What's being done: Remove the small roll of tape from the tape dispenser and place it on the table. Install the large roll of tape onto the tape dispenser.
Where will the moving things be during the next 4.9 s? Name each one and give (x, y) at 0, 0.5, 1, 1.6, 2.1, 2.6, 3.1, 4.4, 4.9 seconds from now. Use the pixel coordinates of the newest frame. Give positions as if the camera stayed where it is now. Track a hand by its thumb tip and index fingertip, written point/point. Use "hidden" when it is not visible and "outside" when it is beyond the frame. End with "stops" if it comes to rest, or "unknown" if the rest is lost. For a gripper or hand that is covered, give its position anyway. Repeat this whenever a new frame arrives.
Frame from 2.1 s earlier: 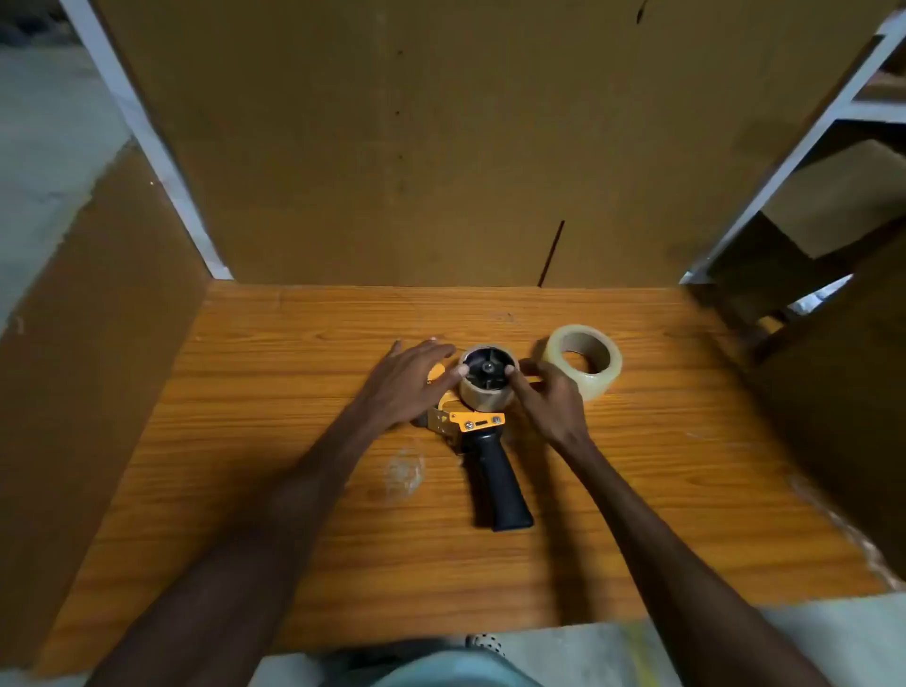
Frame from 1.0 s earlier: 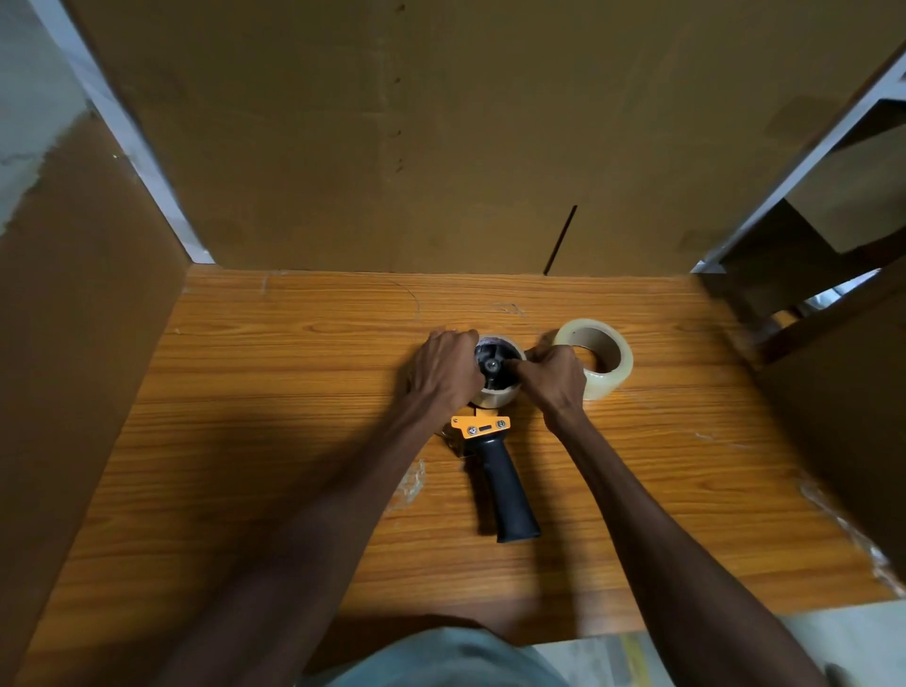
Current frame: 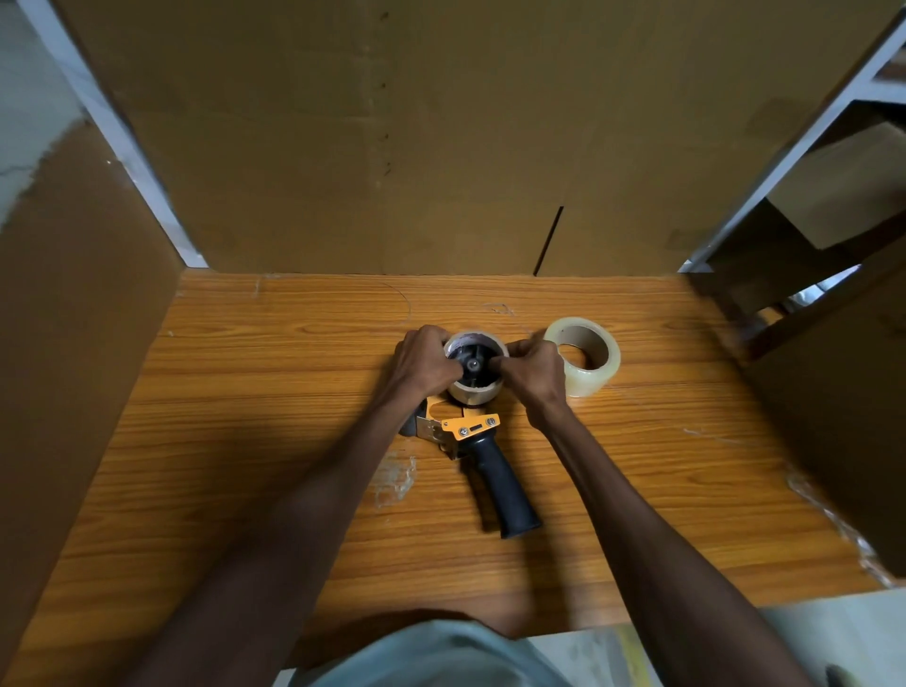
small tape roll: (474, 367) (479, 372) (468, 362) (276, 378) stops
large clear tape roll: (582, 356) (582, 356) (582, 356) (582, 356) (582, 356) (582, 356) (582, 356) (492, 334) (475, 359)
left hand: (454, 370)/(458, 360) (453, 369)/(458, 358) (459, 341)/(457, 334) (253, 359)/(246, 356) (240, 349)/(240, 347) (374, 331)/(374, 319) (548, 349)/(537, 338) (451, 351)/(453, 344) (440, 339)/(439, 336)
right hand: (489, 368)/(493, 365) (500, 369)/(499, 369) (482, 337)/(482, 354) (285, 352)/(299, 370) (282, 342)/(297, 367) (462, 334)/(466, 335) (623, 356)/(635, 359) (522, 326)/(517, 338) (501, 336)/(492, 332)

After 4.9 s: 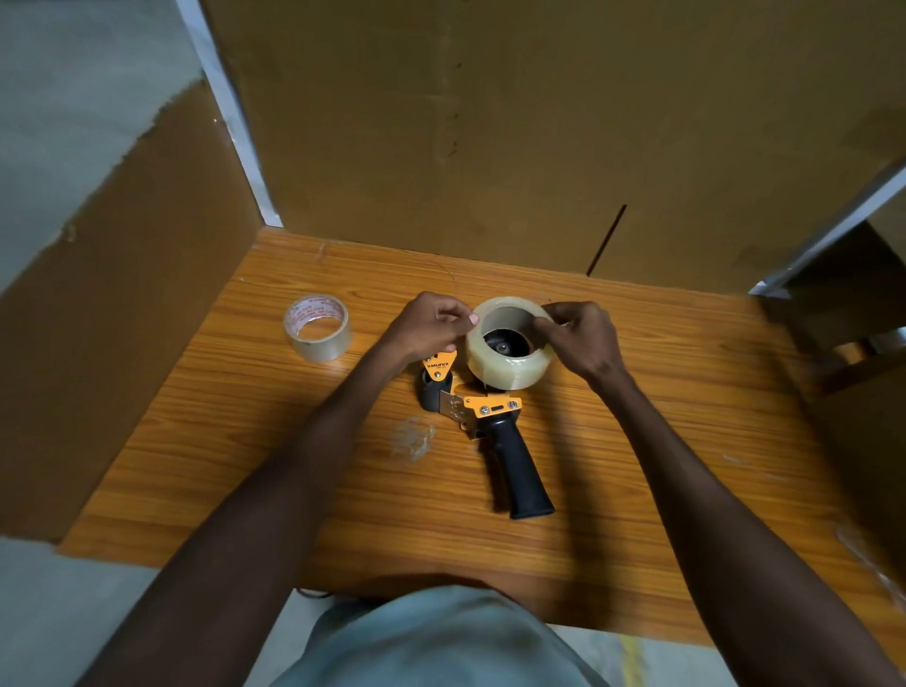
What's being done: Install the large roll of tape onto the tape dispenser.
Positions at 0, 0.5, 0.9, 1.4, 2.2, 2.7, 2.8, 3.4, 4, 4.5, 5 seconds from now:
orange and black tape dispenser: (493, 408) (493, 408) (493, 408) (493, 408) (487, 391) (486, 396) (489, 397) stops
left hand: (476, 315)/(476, 314) (473, 317)/(479, 320) (476, 338)/(462, 346) (481, 328)/(474, 324) (438, 357)/(453, 328) (437, 355)/(451, 325) (438, 358)/(451, 326) (482, 380)/(465, 365) (481, 369)/(472, 358) (476, 367)/(476, 364) (471, 371)/(467, 379)
right hand: (537, 322)/(529, 319) (526, 315)/(521, 324) (524, 328)/(514, 350) (537, 314)/(522, 338) (467, 400)/(460, 381) (487, 415)/(461, 394) (495, 422)/(466, 392) (515, 368)/(518, 347) (513, 367)/(517, 358) (472, 391)/(502, 345) (471, 392)/(503, 352)

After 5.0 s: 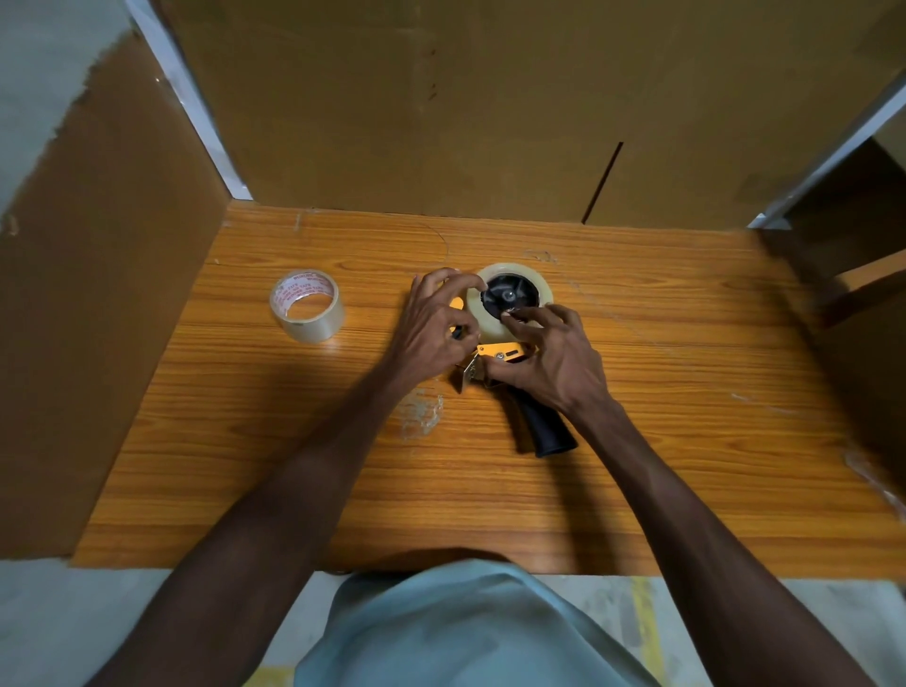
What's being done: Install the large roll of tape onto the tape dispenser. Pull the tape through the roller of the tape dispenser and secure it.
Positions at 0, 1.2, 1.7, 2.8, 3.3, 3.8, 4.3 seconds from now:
large clear tape roll: (508, 300) (508, 299) (508, 300) (497, 298) (485, 301) stops
left hand: (475, 336)/(472, 345) (467, 331)/(466, 330) (473, 341)/(475, 342) (448, 373)/(447, 369) (425, 371)/(426, 374) (395, 369)/(399, 375) (405, 344)/(407, 343)
right hand: (479, 358)/(506, 313) (485, 366)/(506, 310) (480, 360)/(511, 311) (509, 361)/(513, 316) (506, 370)/(512, 322) (502, 367)/(509, 324) (510, 371)/(510, 317)

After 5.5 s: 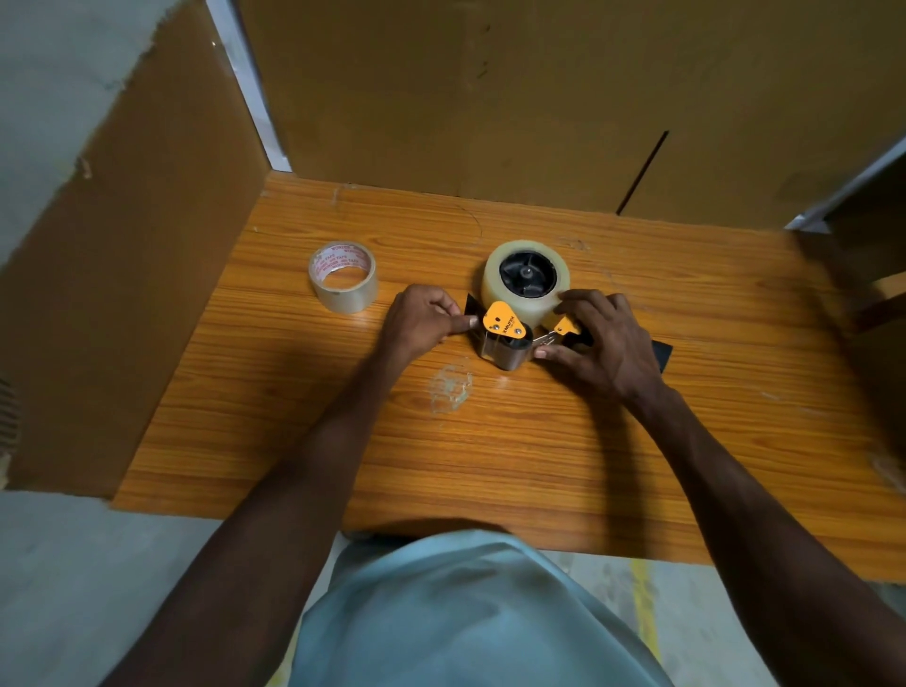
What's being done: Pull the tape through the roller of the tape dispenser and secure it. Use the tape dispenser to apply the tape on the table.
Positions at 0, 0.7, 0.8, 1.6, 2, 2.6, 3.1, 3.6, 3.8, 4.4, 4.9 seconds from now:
large clear tape roll: (527, 280) (525, 282) (528, 283) (574, 269) (628, 271) (617, 258) (620, 262) (622, 300) (629, 300) (640, 380) (685, 524)
orange and black tape dispenser: (558, 330) (564, 324) (561, 327) (555, 342) (585, 359) (588, 331) (588, 333) (592, 370) (596, 370) (616, 459) (657, 610)
left hand: (476, 320)/(459, 322) (454, 323)/(461, 318) (452, 316)/(463, 315) (482, 268)/(484, 276) (499, 286)/(494, 267) (517, 268)/(530, 256) (532, 274)/(512, 269) (540, 278)/(541, 275) (537, 291)/(543, 277) (566, 338)/(555, 294) (584, 372)/(558, 319)
right hand: (540, 350)/(558, 309) (573, 345)/(584, 342) (568, 351)/(578, 352) (551, 381)/(551, 371) (569, 378)/(576, 380) (577, 347)/(582, 361) (573, 344)/(576, 357) (583, 388)/(582, 396) (584, 388)/(583, 394) (604, 485)/(605, 488) (645, 641)/(656, 669)

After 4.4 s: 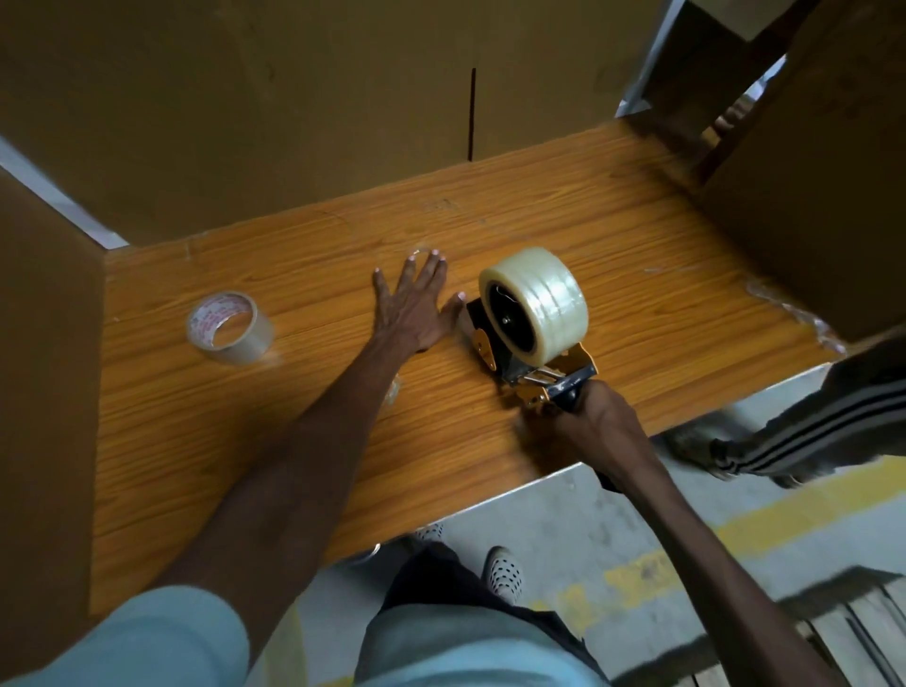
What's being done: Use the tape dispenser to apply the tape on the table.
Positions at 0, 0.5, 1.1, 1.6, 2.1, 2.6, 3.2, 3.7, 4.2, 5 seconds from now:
large clear tape roll: (534, 306) (615, 410) (640, 448) (635, 484) (662, 506) (729, 492) (650, 331) (556, 212) (546, 175) (564, 195)
orange and black tape dispenser: (542, 382) (620, 490) (642, 531) (646, 558) (645, 584) (700, 574) (621, 417) (541, 296) (536, 247) (557, 235)
left hand: (465, 294)/(441, 258) (492, 317)/(452, 280) (497, 323)/(448, 285) (497, 324)/(448, 285) (497, 323)/(449, 286) (495, 325)/(451, 290) (482, 332)/(451, 297) (415, 324)/(391, 292) (418, 318)/(386, 295) (428, 317)/(388, 295)
right hand: (540, 410)/(544, 411) (620, 519)/(635, 537) (650, 569)/(667, 590) (671, 607)/(691, 631) (631, 611)/(651, 645) (688, 606)/(723, 645) (608, 447)/(621, 467) (539, 323)/(546, 335) (535, 274)/(529, 282) (547, 262)/(579, 265)

